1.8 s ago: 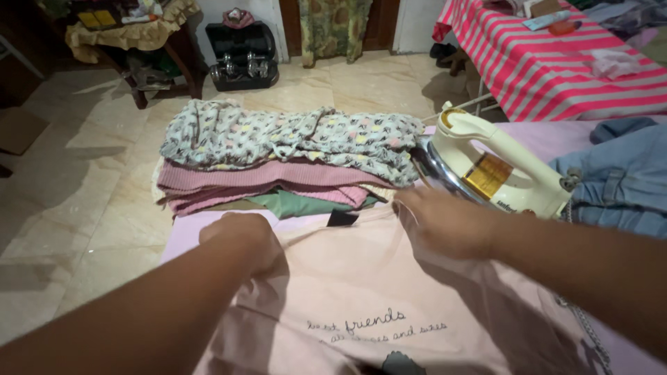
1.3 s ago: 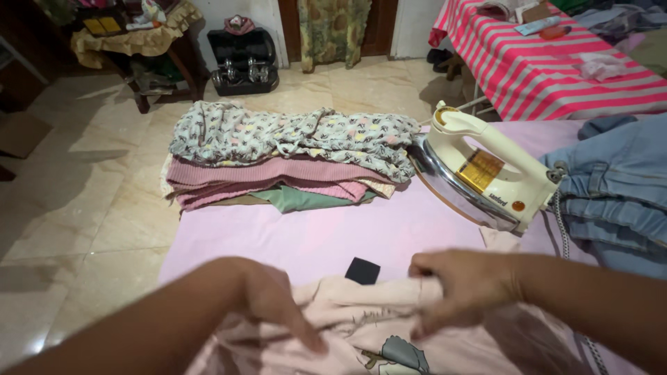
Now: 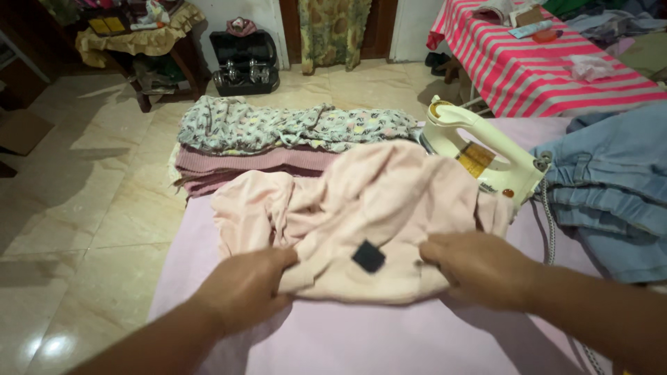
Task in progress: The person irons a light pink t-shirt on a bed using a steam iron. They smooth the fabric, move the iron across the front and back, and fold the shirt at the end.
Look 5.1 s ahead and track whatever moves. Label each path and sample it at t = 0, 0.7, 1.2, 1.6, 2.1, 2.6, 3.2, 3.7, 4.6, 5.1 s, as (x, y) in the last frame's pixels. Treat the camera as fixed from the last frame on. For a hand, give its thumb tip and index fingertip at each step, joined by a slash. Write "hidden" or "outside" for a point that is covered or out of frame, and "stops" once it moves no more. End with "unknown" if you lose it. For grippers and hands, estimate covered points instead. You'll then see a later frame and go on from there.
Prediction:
light pink t-shirt: (365, 224) (376, 278) (382, 315) (382, 301) (382, 293) (369, 156) (355, 273) (370, 280) (364, 295) (378, 308)
left hand: (286, 297)/(292, 268) (255, 359)/(279, 335) (234, 370)/(253, 336) (247, 343)/(226, 339) (287, 304)/(291, 316) (196, 120)/(214, 135) (225, 299)/(216, 321) (251, 302)/(260, 307) outside (325, 312)/(304, 325)
right hand: (448, 292)/(426, 263) (518, 366)/(503, 349) outside (512, 343)/(519, 337) (492, 294)/(495, 305) (528, 94)/(509, 93) (506, 274)/(501, 277) (521, 282)/(519, 281) (521, 311)/(525, 285) (518, 235)/(520, 203)

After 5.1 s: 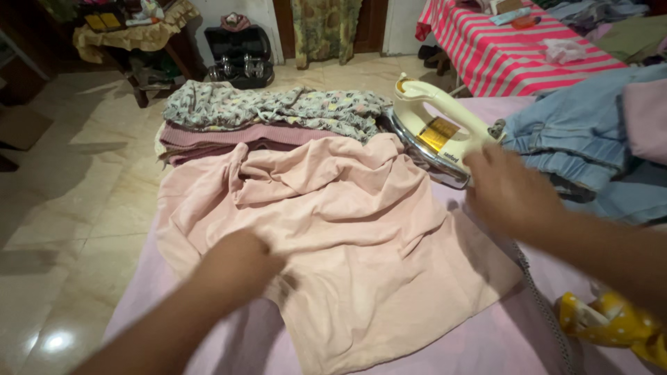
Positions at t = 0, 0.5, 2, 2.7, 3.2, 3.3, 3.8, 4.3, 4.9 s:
light pink t-shirt: (333, 248) (333, 248) (333, 248) (295, 246) (283, 252) stops
cream electric iron: (441, 133) (438, 134) (486, 227) (437, 314) (390, 324) (381, 320) (337, 320) (314, 321) (318, 320)
left hand: (292, 264)/(273, 276) (408, 365)/(427, 318) (295, 262)/(269, 239) (181, 260)/(163, 274) (167, 254)/(162, 277) (171, 256)/(167, 275) (160, 267)/(161, 280) (163, 266)/(166, 276) (166, 264)/(168, 277)
right hand: (473, 196)/(475, 167) (432, 114)/(440, 94) (445, 194)/(462, 174) (386, 275)/(414, 247) (349, 288)/(370, 249) (340, 274)/(363, 234) (304, 284)/(331, 243) (297, 307)/(318, 255) (291, 299)/(313, 248)

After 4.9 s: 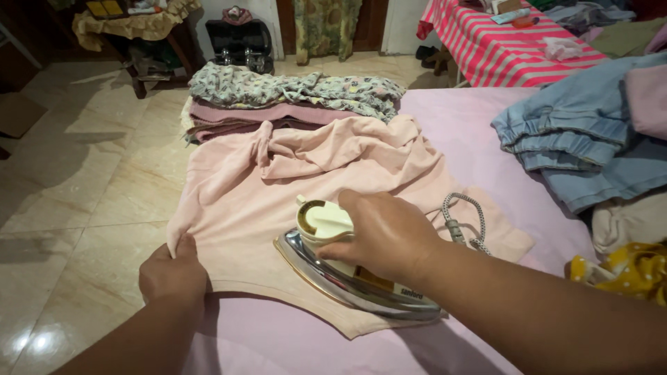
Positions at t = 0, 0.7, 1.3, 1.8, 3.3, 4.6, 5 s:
light pink t-shirt: (313, 214) (321, 216) (316, 218) (309, 220) (338, 217) (336, 216) (333, 215)
cream electric iron: (360, 266) (378, 274) (376, 256) (375, 255) (502, 242) (415, 260) (402, 248)
left hand: (188, 236)/(188, 250) (238, 206)/(240, 221) (226, 196)/(222, 245) (233, 226)/(213, 227) (231, 220)/(227, 239) (235, 220)/(218, 239) (261, 235)/(238, 239)
right hand: (321, 258)/(339, 215) (348, 278)/(369, 237) (333, 235)/(375, 209) (334, 233)/(370, 208) (465, 192)/(504, 215) (375, 255)/(388, 223) (358, 241)/(367, 207)

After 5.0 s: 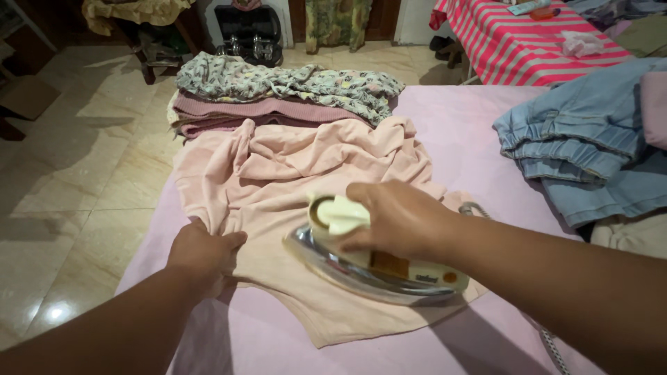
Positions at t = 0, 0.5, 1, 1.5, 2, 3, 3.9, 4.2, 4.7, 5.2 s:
light pink t-shirt: (311, 221) (312, 223) (314, 226) (315, 229) (316, 233) (325, 234) (323, 232) (325, 239) (336, 259) (343, 267)
cream electric iron: (380, 258) (407, 264) (488, 309) (499, 255) (491, 229) (505, 183) (507, 176) stops
left hand: (248, 233)/(226, 236) (250, 248)/(228, 231) (235, 276)/(230, 249) (227, 283)/(235, 247) (235, 267)/(227, 247) (243, 240)/(222, 245) (233, 232)/(223, 246) (239, 253)/(231, 277) (224, 303)/(235, 325) (198, 235)/(197, 250)
right hand: (338, 249)/(351, 212) (360, 248)/(381, 215) (444, 263)/(479, 243) (461, 206)/(502, 203) (455, 186)/(495, 187) (475, 151)/(512, 138) (467, 284)/(445, 262) (494, 312)/(477, 307) (535, 345)/(531, 346) (502, 174)/(504, 149)

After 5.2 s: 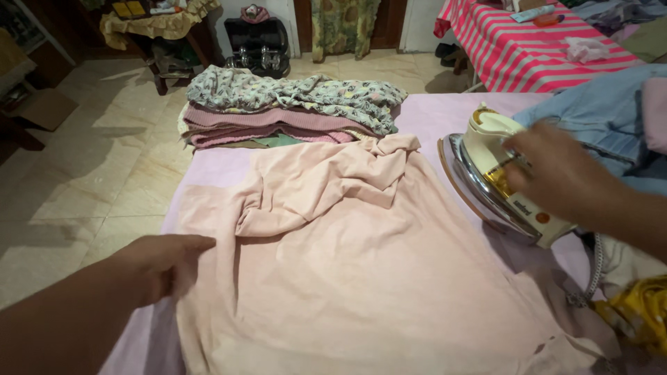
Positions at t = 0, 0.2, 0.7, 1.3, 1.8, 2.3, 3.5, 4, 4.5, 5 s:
light pink t-shirt: (349, 271) (348, 269) (350, 266) (335, 267) (328, 260) (322, 263) (319, 262) (314, 265) (309, 261) (316, 263)
cream electric iron: (511, 179) (512, 181) (528, 181) (442, 234) (390, 292) (419, 228) (363, 236) (304, 250) (294, 254) (328, 258)
left hand: (206, 239)/(206, 253) (184, 241)/(164, 244) (260, 214)/(219, 196) (259, 225)/(247, 243) (224, 191)/(223, 199) (219, 166)/(211, 152) (204, 221)/(214, 233) (206, 262)/(199, 243) (204, 209)/(211, 239) (207, 211)/(208, 239)
right hand: (509, 178)/(511, 154) (510, 156)/(523, 135) (508, 140)/(530, 150) (404, 215)/(416, 196) (365, 298)/(389, 259) (382, 200)/(407, 169) (319, 215)/(347, 193) (264, 235)/(301, 213) (266, 251)/(280, 218) (292, 235)/(325, 209)

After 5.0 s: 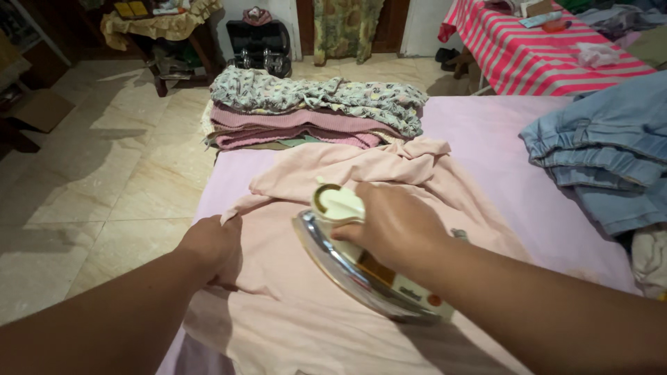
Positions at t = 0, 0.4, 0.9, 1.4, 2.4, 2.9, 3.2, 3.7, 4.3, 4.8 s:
light pink t-shirt: (349, 266) (352, 269) (370, 274) (362, 268) (368, 265) (369, 267) (365, 265) (369, 272) stops
cream electric iron: (375, 260) (459, 259) (491, 261) (406, 269) (414, 253) (421, 279) (415, 276) (423, 242) (422, 275) (451, 234)
left hand: (233, 215)/(232, 243) (235, 219)/(233, 236) (300, 218)/(263, 188) (287, 234)/(264, 229) (284, 234)/(259, 223) (284, 233)/(258, 220) (283, 235)/(256, 219) (281, 234)/(253, 216) stops
right hand: (334, 238)/(363, 212) (420, 233)/(450, 212) (445, 236)/(463, 216) (372, 264)/(383, 226) (381, 241)/(389, 193) (398, 284)/(415, 246) (387, 277)/(414, 237) (391, 235)/(401, 201) (386, 270)/(400, 224) (410, 209)/(425, 180)

